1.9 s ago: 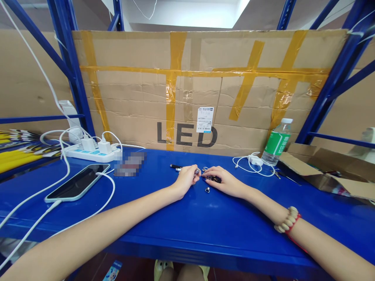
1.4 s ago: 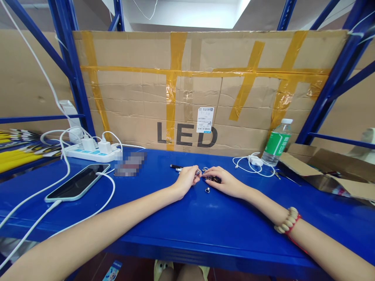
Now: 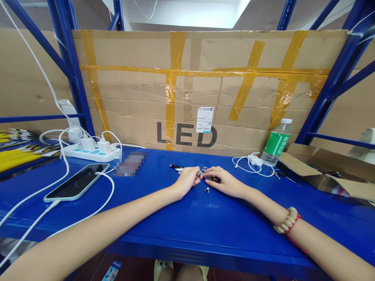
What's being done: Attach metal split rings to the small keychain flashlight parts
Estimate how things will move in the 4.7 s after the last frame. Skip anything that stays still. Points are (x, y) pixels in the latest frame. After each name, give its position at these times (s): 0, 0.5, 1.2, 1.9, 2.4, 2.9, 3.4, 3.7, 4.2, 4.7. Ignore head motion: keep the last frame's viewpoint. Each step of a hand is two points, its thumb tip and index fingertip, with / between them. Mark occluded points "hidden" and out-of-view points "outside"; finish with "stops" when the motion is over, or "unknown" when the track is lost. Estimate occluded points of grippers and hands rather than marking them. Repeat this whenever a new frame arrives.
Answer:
left hand: (200, 166)/(202, 177) (201, 167)/(202, 178) (203, 169)/(203, 181) (203, 169)/(204, 181) (203, 169)/(203, 181) (203, 170)/(203, 182) (205, 171)/(204, 184) (209, 183)/(208, 195) (211, 189)/(210, 202) (214, 190)/(203, 202)

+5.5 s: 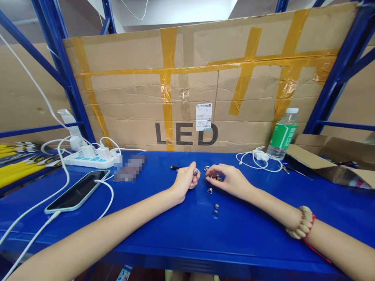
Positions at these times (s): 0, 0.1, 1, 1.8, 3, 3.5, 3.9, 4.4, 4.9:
small silver keychain flashlight body: (195, 172) (195, 171) (191, 171) (192, 170) (204, 179) stops
tiny button battery stack: (217, 207) (217, 207) (217, 207) (210, 187) (206, 174) (205, 176) (205, 176) hidden hidden
left hand: (198, 161)/(197, 177) (196, 160)/(197, 176) (193, 165)/(192, 176) (193, 165)/(190, 176) (207, 167)/(205, 186) (207, 167)/(206, 186) (206, 167)/(205, 185) stops
right hand: (208, 179)/(206, 178) (208, 181)/(206, 180) (227, 226)/(213, 202) (209, 190)/(210, 188) (207, 174)/(206, 172) (206, 175)/(205, 173) (207, 176)/(204, 174) stops

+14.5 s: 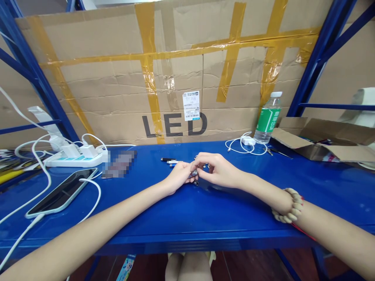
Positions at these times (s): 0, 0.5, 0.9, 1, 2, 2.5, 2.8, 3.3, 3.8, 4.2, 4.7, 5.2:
small silver keychain flashlight body: (194, 173) (194, 173) (194, 174) (194, 174) (195, 174) (194, 173) (191, 172) (189, 171) (186, 164) stops
left hand: (201, 161)/(196, 177) (201, 163)/(196, 177) (201, 162)/(196, 178) (201, 161)/(196, 178) (202, 167)/(196, 178) (201, 161)/(195, 176) (197, 162)/(192, 175) (191, 157)/(191, 173) (187, 151)/(185, 168) (191, 150)/(188, 170) (187, 147)/(185, 166) (186, 155)/(187, 166)
right hand: (200, 171)/(192, 172) (200, 172)/(192, 172) (200, 171)/(192, 172) (200, 171)/(192, 172) (202, 171)/(194, 172) (200, 170)/(192, 171) (194, 169)/(192, 167) (188, 169)/(189, 167) (194, 161)/(190, 162) (192, 182)/(190, 174) (193, 187)/(188, 179) (192, 181)/(188, 180)

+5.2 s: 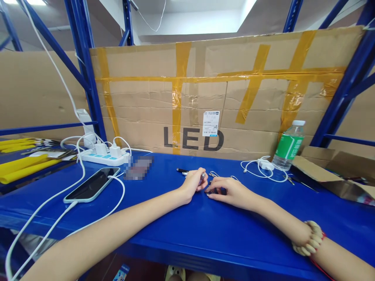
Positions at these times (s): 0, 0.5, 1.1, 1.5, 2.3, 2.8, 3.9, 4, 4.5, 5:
left hand: (206, 169)/(205, 180) (205, 174)/(203, 189) (205, 170)/(204, 183) (206, 175)/(207, 180) (210, 183)/(213, 181) (211, 179)/(212, 177) (208, 173)/(210, 173) (207, 172)/(210, 172) (210, 173)/(210, 173) (218, 181)/(217, 179)
right hand: (209, 196)/(205, 195) (211, 197)/(204, 194) (211, 197)/(206, 195) (214, 191)/(210, 192) (216, 188)/(214, 187) (218, 185)/(215, 184) (214, 182)/(212, 182) (215, 179)/(213, 180) (214, 188)/(211, 188) (215, 189)/(215, 189)

